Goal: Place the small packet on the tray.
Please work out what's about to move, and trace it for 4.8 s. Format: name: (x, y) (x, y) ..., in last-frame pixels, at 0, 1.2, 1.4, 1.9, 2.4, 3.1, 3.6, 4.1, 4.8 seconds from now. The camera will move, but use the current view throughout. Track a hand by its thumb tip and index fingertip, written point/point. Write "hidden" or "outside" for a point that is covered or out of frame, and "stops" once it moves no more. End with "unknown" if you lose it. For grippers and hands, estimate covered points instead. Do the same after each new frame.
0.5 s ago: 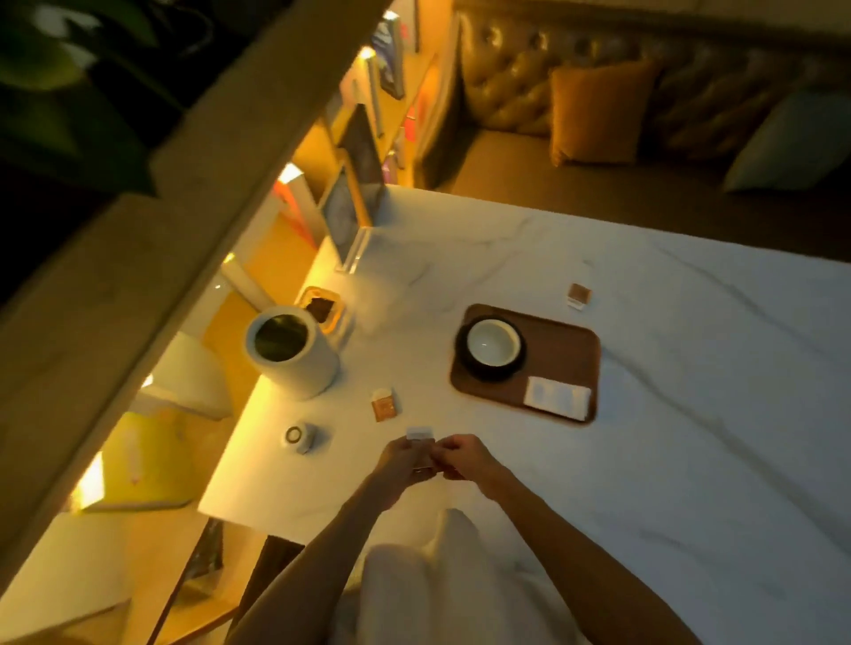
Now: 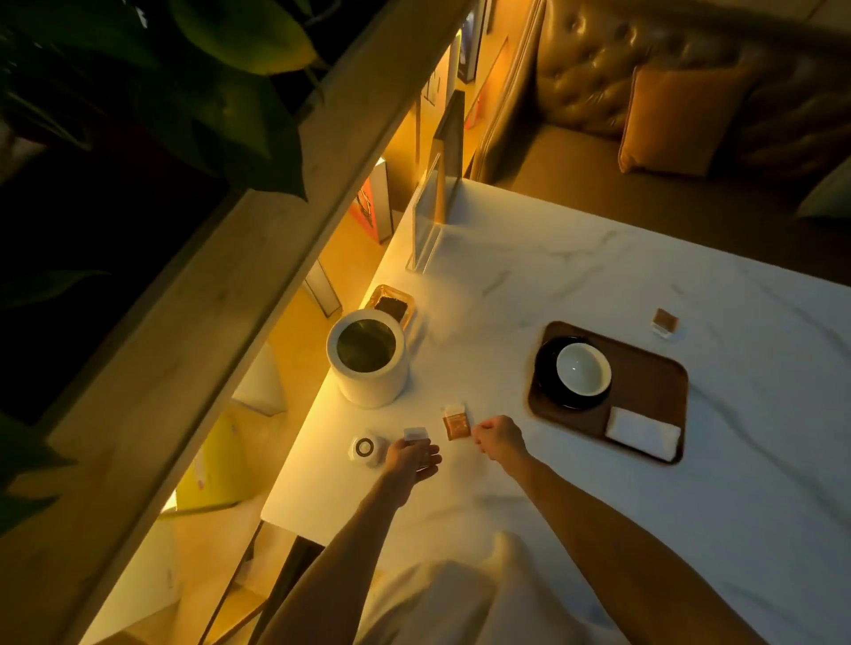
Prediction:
small brown and white packet: (416, 439) (515, 429) (552, 436) (616, 472) (672, 486) (683, 424) (660, 394) (650, 332) (644, 325)
small brown and white packet: (456, 423) (521, 431) (558, 437) (609, 468) (662, 481) (675, 424) (655, 396) (645, 335) (639, 328)
small brown and white packet: (664, 323) (664, 323) (664, 323) (664, 323) (664, 323) (664, 323) (664, 323) (664, 323) (679, 313)
left hand: (428, 446)/(429, 444) (525, 436)/(537, 446) (563, 442)/(581, 451) (613, 446)/(613, 442) (642, 461)/(650, 465) (663, 406)/(663, 402) (656, 384)/(648, 384) (655, 326)/(645, 323) (643, 318)/(647, 311)
right hand: (477, 426)/(479, 434) (525, 449)/(531, 452) (568, 454)/(567, 448) (630, 470)/(629, 471) (703, 476)/(685, 461) (710, 425)/(699, 414) (680, 399)/(676, 388) (684, 339)/(679, 343) (692, 311)/(688, 309)

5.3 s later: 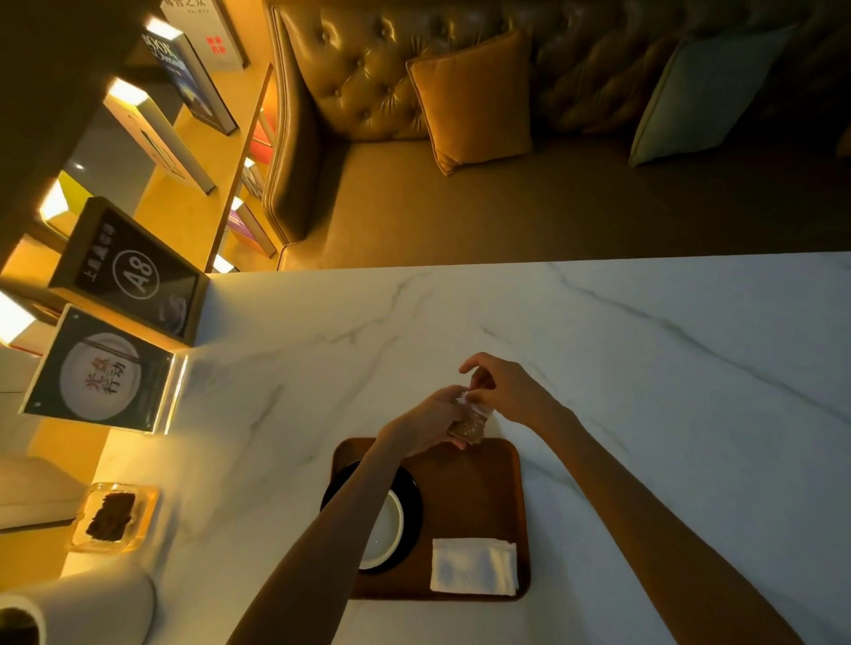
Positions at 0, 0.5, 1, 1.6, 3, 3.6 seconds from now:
small brown and white packet: (467, 424) (469, 424) (479, 492) (477, 496) (478, 487) (477, 488)
small brown and white packet: (467, 424) (469, 424) (479, 492) (477, 496) (478, 487) (477, 488)
small brown and white packet: (476, 403) (469, 423) (479, 492) stops
left hand: (471, 406)/(480, 400) (462, 420)/(462, 410) (459, 494)/(458, 489) (456, 500)/(463, 496) (455, 486)/(457, 474) (455, 480)/(454, 480)
right hand: (467, 395)/(462, 376) (481, 430)/(483, 419) (502, 491)/(497, 478) (498, 497)/(491, 483) (501, 491)/(503, 471) (499, 489)/(500, 471)

